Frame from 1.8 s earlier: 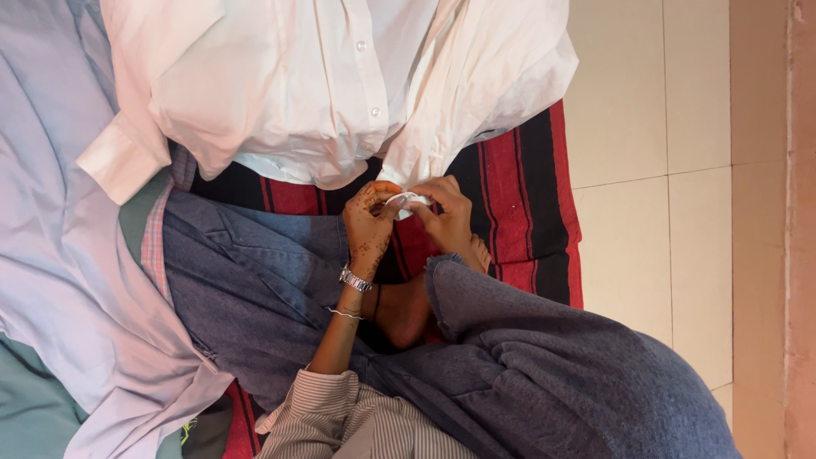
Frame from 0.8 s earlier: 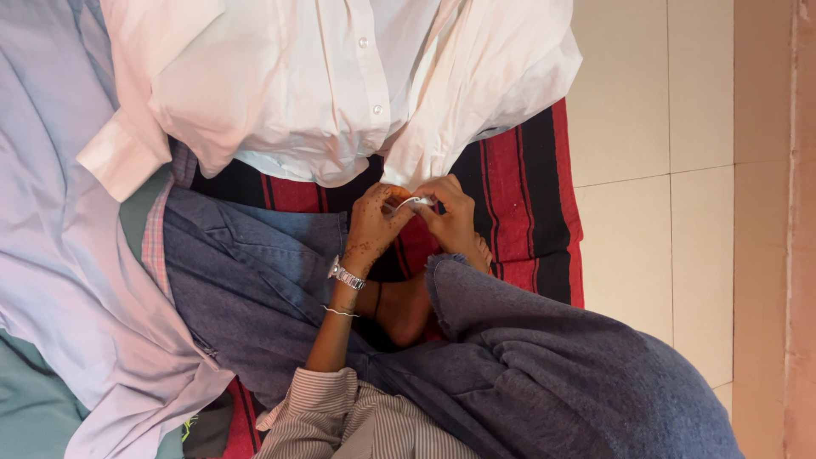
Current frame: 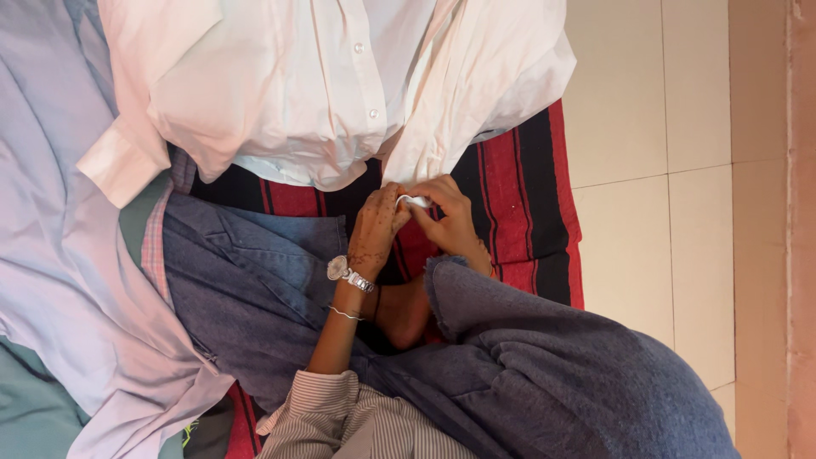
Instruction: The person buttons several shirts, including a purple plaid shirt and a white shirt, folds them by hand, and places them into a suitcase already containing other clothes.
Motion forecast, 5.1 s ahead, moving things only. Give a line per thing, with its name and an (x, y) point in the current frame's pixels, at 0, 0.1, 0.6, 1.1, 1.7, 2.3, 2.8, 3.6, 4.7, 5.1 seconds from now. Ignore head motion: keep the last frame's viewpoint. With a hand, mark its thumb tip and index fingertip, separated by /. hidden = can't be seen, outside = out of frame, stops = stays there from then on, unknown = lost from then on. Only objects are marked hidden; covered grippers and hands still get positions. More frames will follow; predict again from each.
left hand: (408, 208)/(399, 188) (408, 206)/(400, 189) (405, 205)/(397, 196) (405, 206)/(405, 191) (406, 204)/(405, 193) (407, 203)/(404, 195) (407, 202)/(404, 196) (408, 201)/(407, 190) (408, 207)/(405, 190) (399, 193)/(392, 182)
right hand: (409, 204)/(410, 191) (410, 203)/(411, 191) (408, 205)/(407, 191) (411, 207)/(410, 191) (415, 207)/(415, 192) (417, 205)/(415, 192) (416, 203)/(414, 191) (419, 196)/(413, 179) (420, 199)/(432, 181) (408, 219)/(421, 179)

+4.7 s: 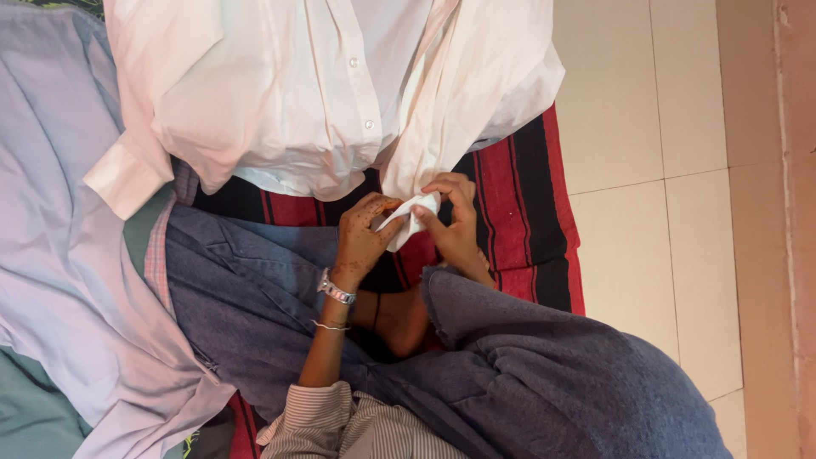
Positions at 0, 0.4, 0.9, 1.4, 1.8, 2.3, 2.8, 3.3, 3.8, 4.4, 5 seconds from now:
white button-up shirt: (338, 87) (336, 88) (332, 89) (337, 88) (337, 86) (333, 89) (331, 77) (342, 71) (338, 72) (342, 75) (345, 72)
left hand: (403, 217)/(400, 200) (394, 203)/(387, 193) (403, 209)/(402, 196) (390, 220)/(393, 195) (381, 222)/(383, 204) (397, 233)/(405, 209) (341, 194)/(335, 189) (351, 199)/(347, 197) (359, 176)/(353, 169) (365, 153)/(357, 146) (364, 167)/(360, 167)
right hand: (415, 208)/(426, 191) (403, 228)/(414, 189) (427, 204)/(422, 188) (418, 219)/(416, 213) (400, 238)/(402, 230) (401, 239)/(403, 197) (622, 210)/(595, 195) (375, 174)/(392, 168) (377, 159)/(404, 158) (387, 156)/(404, 151) (399, 162)/(401, 155)

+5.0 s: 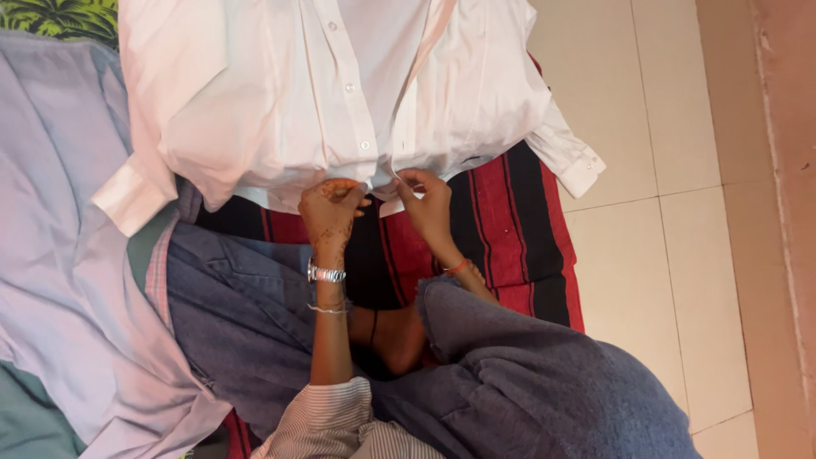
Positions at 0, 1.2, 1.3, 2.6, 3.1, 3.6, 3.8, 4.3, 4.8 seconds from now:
left hand: (363, 185)/(360, 185) (376, 199)/(375, 191) (376, 199)/(374, 191) (371, 191)/(371, 190) (379, 194)/(373, 191) (387, 210)/(385, 209) (394, 219)/(392, 219) (384, 199)/(382, 201) (371, 165)/(365, 161)
right hand: (397, 179)/(398, 173) (395, 200)/(389, 195) (399, 193)/(391, 195) (381, 202)/(382, 199) (395, 179)/(399, 174) (389, 168)/(413, 148) (394, 184)/(396, 180) (404, 184)/(405, 181) (404, 185)/(403, 182)

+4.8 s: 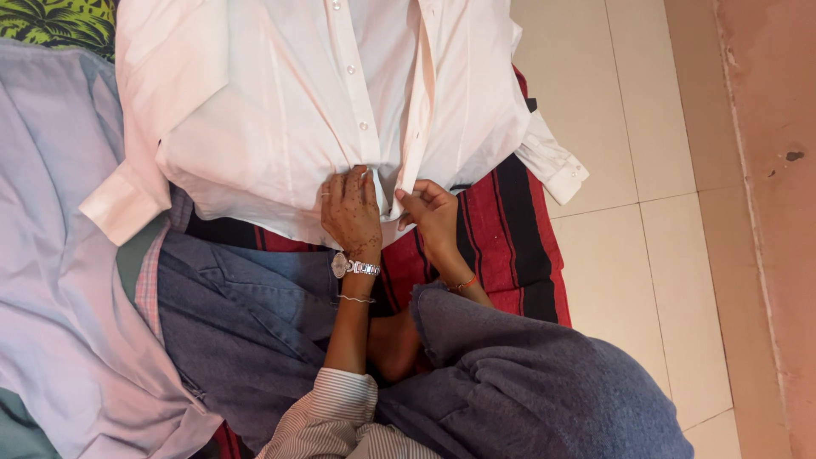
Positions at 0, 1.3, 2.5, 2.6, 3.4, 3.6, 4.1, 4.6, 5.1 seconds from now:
white button-up shirt: (340, 107) (342, 108) (342, 110) (342, 110) (339, 94) stops
left hand: (367, 173)/(362, 170) (386, 188)/(380, 185) (388, 184)/(383, 184) (388, 185)/(383, 184) (387, 183)/(378, 186) (390, 186)/(381, 184) (374, 127)/(366, 122) (382, 115)/(378, 110) (375, 122)/(376, 111)
right hand: (400, 193)/(399, 190) (399, 192)/(392, 184) (395, 192)/(392, 187) (394, 193)/(393, 187) (382, 139)/(406, 134) (388, 131)/(408, 128) (401, 135)/(402, 141) (391, 119)/(390, 117) (397, 124)/(394, 124)

